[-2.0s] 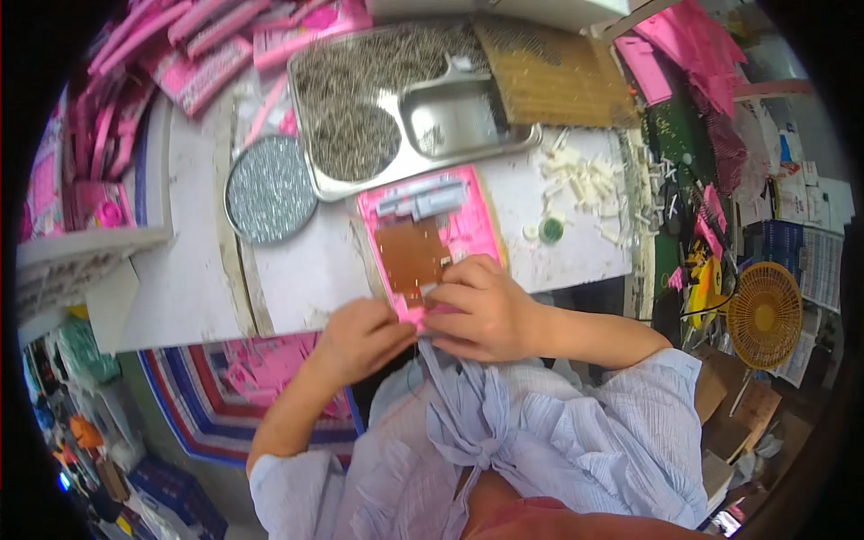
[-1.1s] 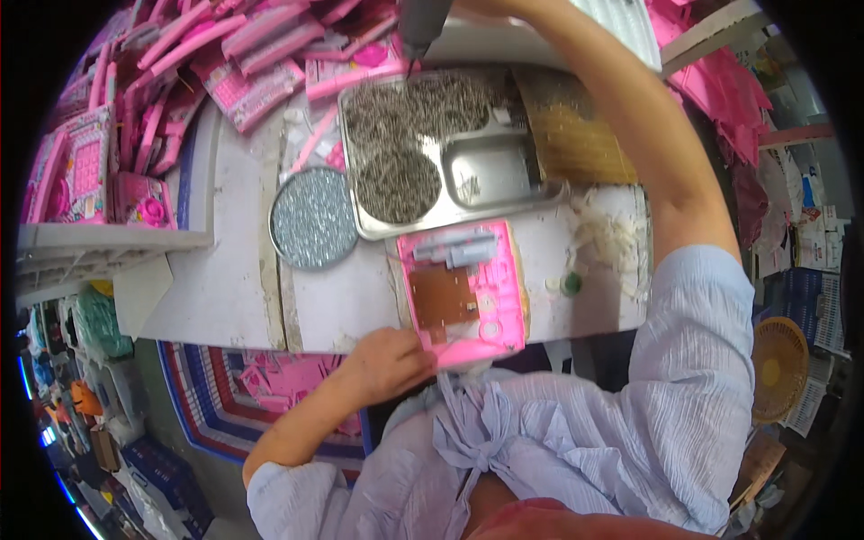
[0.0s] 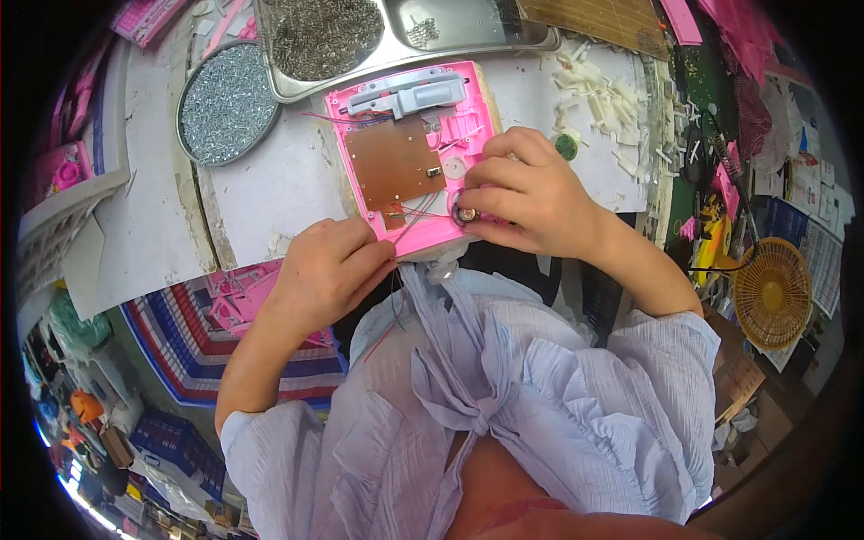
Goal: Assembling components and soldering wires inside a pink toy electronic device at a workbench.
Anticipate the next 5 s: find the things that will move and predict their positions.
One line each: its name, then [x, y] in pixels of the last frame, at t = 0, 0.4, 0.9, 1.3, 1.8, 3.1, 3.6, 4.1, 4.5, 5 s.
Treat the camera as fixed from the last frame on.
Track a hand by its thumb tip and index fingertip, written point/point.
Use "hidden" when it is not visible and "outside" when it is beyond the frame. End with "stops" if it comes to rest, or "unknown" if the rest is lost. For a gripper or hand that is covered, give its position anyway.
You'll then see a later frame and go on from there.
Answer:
white plastic plunger: hidden hidden hidden hidden [610, 128] [503, 219] [515, 230] [541, 178] [480, 168] [466, 167]
left hand: [388, 265]/[386, 251] [389, 264]/[387, 252] [383, 269]/[382, 255] [388, 117]/[386, 101] [474, 9]/[475, 4] [439, 214]/[459, 211] [469, 233]/[480, 228] [469, 145]/[453, 143] [416, 177]/[417, 169] [430, 184]/[431, 172]
right hand: [478, 224]/[470, 203] [475, 220]/[467, 202] [489, 204]/[472, 187] [609, 98]/[605, 74] [601, 134]/[609, 116] [513, 237]/[533, 217] [519, 243]/[529, 209] [544, 193]/[549, 170] [502, 182]/[499, 155] [481, 177]/[480, 152]

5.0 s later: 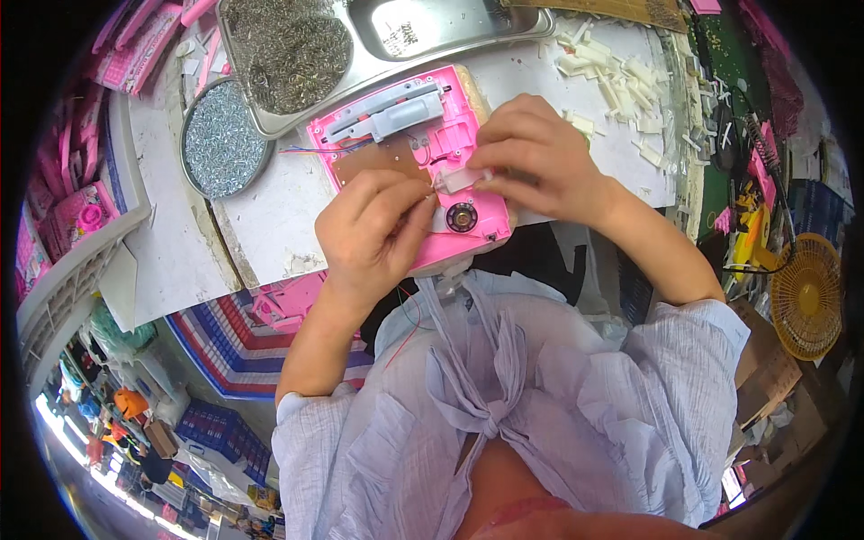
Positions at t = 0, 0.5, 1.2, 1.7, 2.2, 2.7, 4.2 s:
gray plastic plunger: hidden hidden hidden [678, 63] [565, 174] [624, 146] [562, 134]
left hand: [427, 199]/[423, 189] [438, 227]/[444, 206] [428, 222]/[436, 211] [438, 223]/[443, 203] [542, 181]/[540, 163] outside [549, 138]/[559, 127]
right hand: [481, 186]/[472, 162] [518, 141]/[510, 114] [722, 77]/[721, 66] [681, 73]/[691, 69] [562, 201]/[565, 146] [613, 172]/[625, 121] [577, 148]/[564, 118]

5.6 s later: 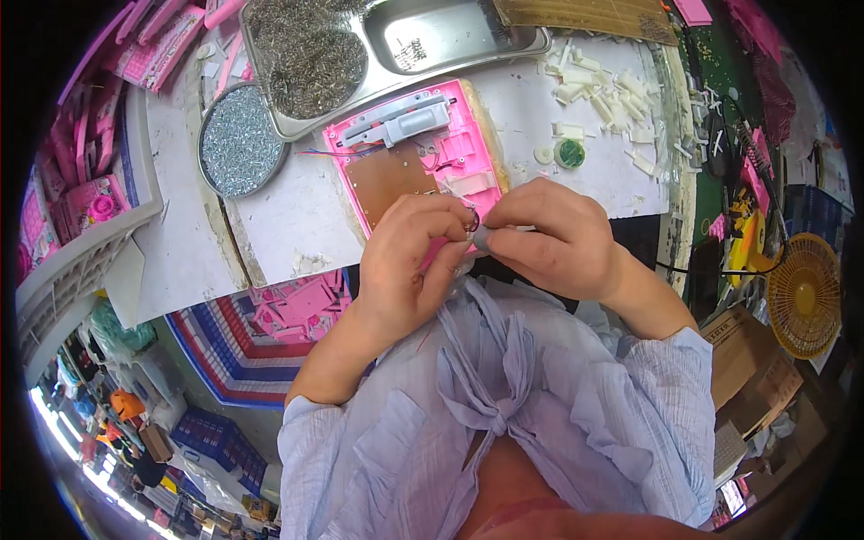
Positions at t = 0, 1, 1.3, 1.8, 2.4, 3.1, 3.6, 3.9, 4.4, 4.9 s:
gray plastic plunger: [481, 239] [492, 137] [503, 142] [510, 138] [469, 144] [462, 146] hidden hidden hidden hidden
left hand: [461, 242]/[459, 231] [429, 183]/[421, 154] [440, 167]/[438, 152] [429, 162]/[428, 151] [424, 199]/[436, 159] [358, 181]/[348, 166] [384, 201]/[371, 196] [381, 199]/[370, 195] [368, 201]/[358, 194] [362, 203]/[347, 197]
right hand: [495, 250]/[493, 238] [488, 153]/[494, 122] [496, 158]/[506, 127] [503, 157]/[511, 125] [467, 156]/[470, 125] [474, 160]/[463, 127] [414, 168]/[402, 156] [417, 168]/[395, 158] [396, 174]/[380, 159] [399, 174]/[382, 162]

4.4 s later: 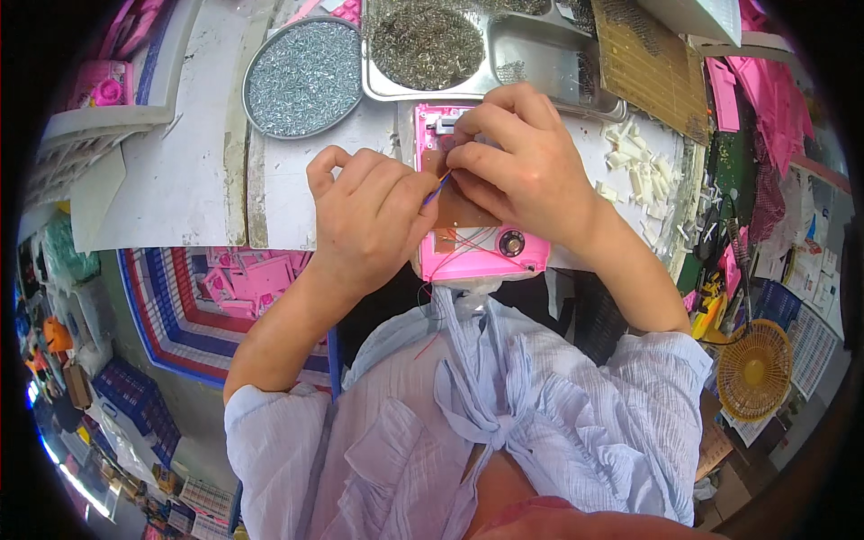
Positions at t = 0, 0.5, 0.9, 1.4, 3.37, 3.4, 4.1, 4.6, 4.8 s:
black soldering iron: [756, 265] [756, 265] [756, 265] [756, 265] [756, 265] [756, 265] [756, 265] [749, 290] [748, 308]
left hand: [426, 194]/[429, 184] [417, 194]/[414, 182] [393, 172]/[393, 158] [475, 171]/[487, 152] [499, 189]/[510, 176] [500, 191]/[511, 177] [508, 187]/[510, 177] [499, 196]/[513, 185] [500, 197]/[516, 185]
right hand: [466, 178]/[465, 159] [467, 179]/[464, 162] [491, 184]/[491, 171] [498, 172]/[507, 159] [533, 191]/[539, 181] [534, 192]/[540, 182] [730, 282]/[725, 280] [740, 320]/[734, 305] [742, 348]/[737, 336]

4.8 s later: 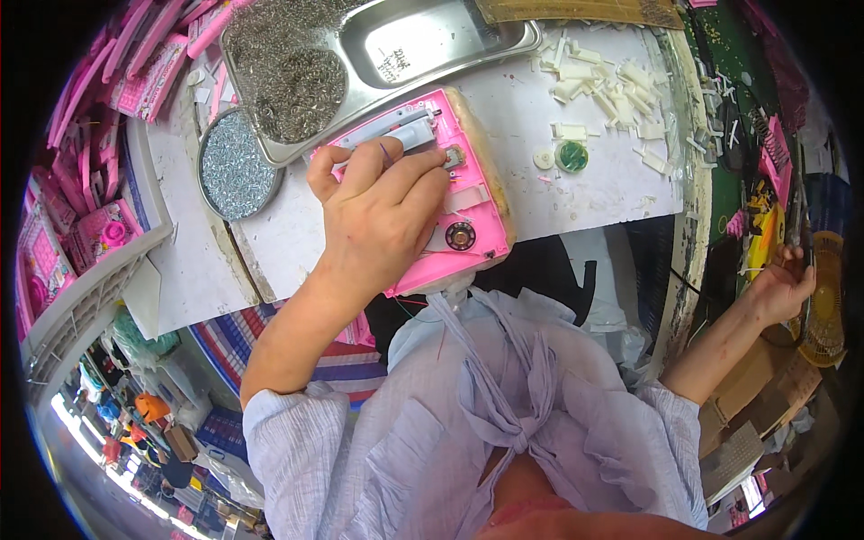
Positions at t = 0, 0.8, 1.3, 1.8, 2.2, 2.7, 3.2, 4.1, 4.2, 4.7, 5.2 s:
black soldering iron: [797, 229] [598, 215] [578, 224] [573, 223] [568, 227] [586, 220] [588, 215] [569, 208] [568, 210] [555, 223] [584, 206]
left hand: [436, 192]/[439, 175] [443, 173]/[439, 163] [443, 175]/[437, 168] [444, 173]/[438, 165] [444, 173]/[438, 165] [442, 174]/[438, 164] [441, 175]/[437, 164] [444, 168]/[439, 159] stops
right hand: [808, 272]/[801, 257] [574, 225]/[591, 192] [549, 224]/[565, 198] [543, 227]/[561, 197] [541, 226]/[556, 196] [563, 220]/[576, 192] [562, 218]/[579, 187] [542, 210]/[555, 179] [541, 210]/[553, 179] [531, 216]/[546, 194] [557, 205]/[579, 177]

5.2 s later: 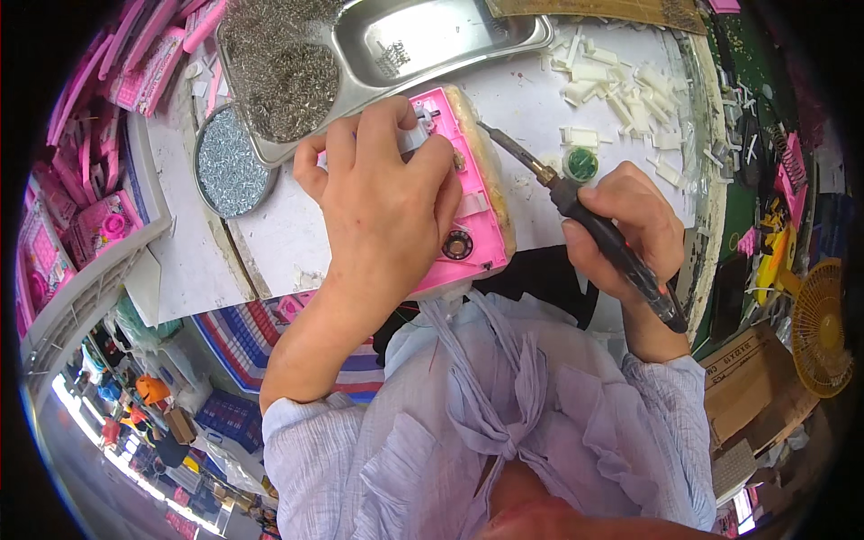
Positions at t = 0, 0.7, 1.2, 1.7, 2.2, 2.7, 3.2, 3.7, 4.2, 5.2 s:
black soldering iron: [590, 223] [595, 225] [600, 216] [578, 217] [433, 111] [444, 145] [537, 222] [515, 233] [520, 236] [507, 216]
left hand: [442, 171]/[441, 159] [445, 171]/[438, 161] [357, 211]/[348, 176] [382, 184]/[375, 165] [383, 159]/[383, 143] [390, 164]/[379, 162] [390, 175]/[379, 174] [392, 176]/[378, 176] [392, 173]/[380, 178] [387, 169]/[378, 170]
right hand: [561, 219]/[587, 192] [567, 221]/[592, 193] [572, 209]/[595, 181] [549, 212]/[568, 180] [394, 144]/[351, 61] [424, 160]/[374, 104] [507, 219]/[515, 182] [489, 228]/[485, 206] [498, 226]/[482, 217] [487, 206]/[480, 187]

